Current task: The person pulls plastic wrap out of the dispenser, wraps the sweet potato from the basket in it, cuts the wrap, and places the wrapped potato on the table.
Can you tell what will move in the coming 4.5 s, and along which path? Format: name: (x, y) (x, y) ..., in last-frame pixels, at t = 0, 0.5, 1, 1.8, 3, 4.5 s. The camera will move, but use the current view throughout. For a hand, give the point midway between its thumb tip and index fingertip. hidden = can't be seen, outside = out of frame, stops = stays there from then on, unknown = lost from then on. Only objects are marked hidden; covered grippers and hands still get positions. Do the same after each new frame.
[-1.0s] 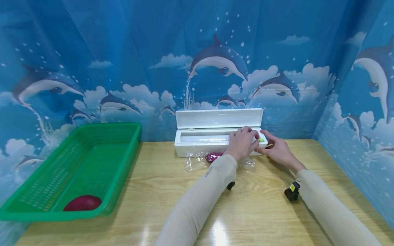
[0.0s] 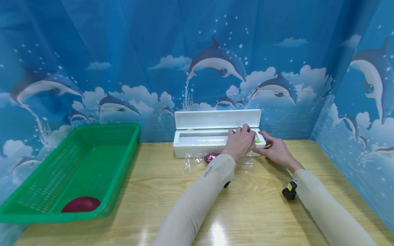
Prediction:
left hand: (253, 139) (250, 141) (251, 141) (223, 143) (201, 145) (186, 145)

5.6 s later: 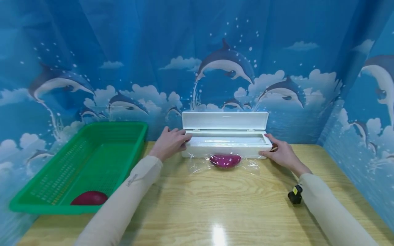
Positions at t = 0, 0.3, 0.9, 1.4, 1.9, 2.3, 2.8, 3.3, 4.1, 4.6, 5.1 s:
purple sweet potato in plastic wrap: (225, 161) (225, 161) (225, 161) (226, 166) (226, 171) (229, 181) (228, 182) (226, 180) (221, 172) (222, 172) (220, 176)
left hand: (188, 145) (190, 145) (193, 148) (195, 166) (208, 164) (225, 181) (223, 181) (222, 179) (204, 170) (208, 165) (211, 172)
right hand: (262, 142) (262, 142) (262, 149) (264, 176) (264, 171) (244, 181) (250, 178) (231, 182) (227, 177) (229, 175) (229, 174)

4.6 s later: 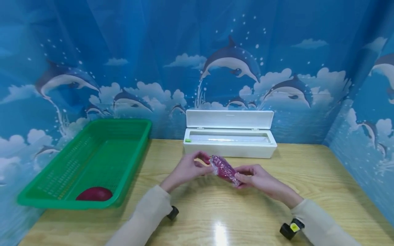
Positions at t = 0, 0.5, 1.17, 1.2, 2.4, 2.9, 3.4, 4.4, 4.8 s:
purple sweet potato in plastic wrap: (225, 171) (223, 175) (226, 173) (226, 173) (225, 170) (225, 170) (223, 169) (234, 169) (247, 166)
left hand: (212, 164) (214, 171) (218, 171) (218, 171) (221, 168) (219, 165) (208, 149) (211, 148) (212, 148)
right hand: (233, 174) (233, 173) (232, 174) (232, 174) (233, 172) (232, 174) (230, 172) (240, 172) (254, 170)

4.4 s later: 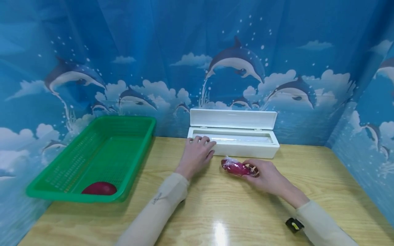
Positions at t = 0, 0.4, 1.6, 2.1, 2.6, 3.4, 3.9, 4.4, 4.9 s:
purple sweet potato in plastic wrap: (237, 167) (250, 165) (301, 150) (307, 154) (312, 158) (312, 150) stops
clear plastic wrap sheet: hidden hidden hidden hidden hidden (238, 140) (235, 137) (231, 135) (230, 135)
left hand: (214, 147) (215, 147) (214, 147) (214, 148) (214, 148) (213, 135) (207, 134) (199, 133) (198, 131)
right hand: (243, 171) (256, 169) (315, 151) unknown

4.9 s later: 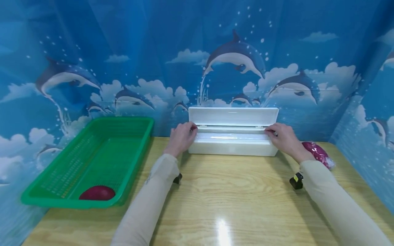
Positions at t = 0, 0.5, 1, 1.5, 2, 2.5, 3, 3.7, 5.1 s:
clear plastic wrap sheet: (231, 133) (232, 132) (233, 130) (233, 127) (235, 125) (235, 122) (235, 120) (236, 117) (237, 108)
left hand: (197, 130) (197, 125) (196, 120) (195, 116) (196, 110) (194, 106) (193, 103) (192, 97) (190, 83)
right hand: (265, 132) (268, 127) (271, 123) (272, 118) (275, 112) (277, 107) (277, 103) (279, 95) (284, 82)

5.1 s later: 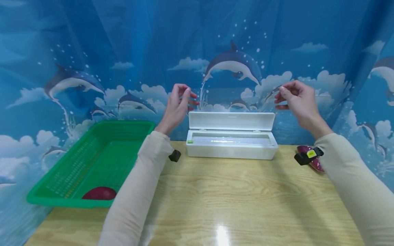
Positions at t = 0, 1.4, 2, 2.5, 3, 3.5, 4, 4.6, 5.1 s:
clear plastic wrap sheet: (235, 113) (238, 127) (238, 150) (235, 163) (235, 171) (236, 174) (235, 175) (233, 175) (232, 176)
left hand: (190, 89) (189, 113) (191, 154) (195, 174) (203, 191) (202, 197) (201, 198) (193, 192) (171, 181)
right hand: (279, 88) (289, 111) (286, 156) (279, 182) (275, 181) (271, 188) (268, 196) (271, 195) (268, 184)

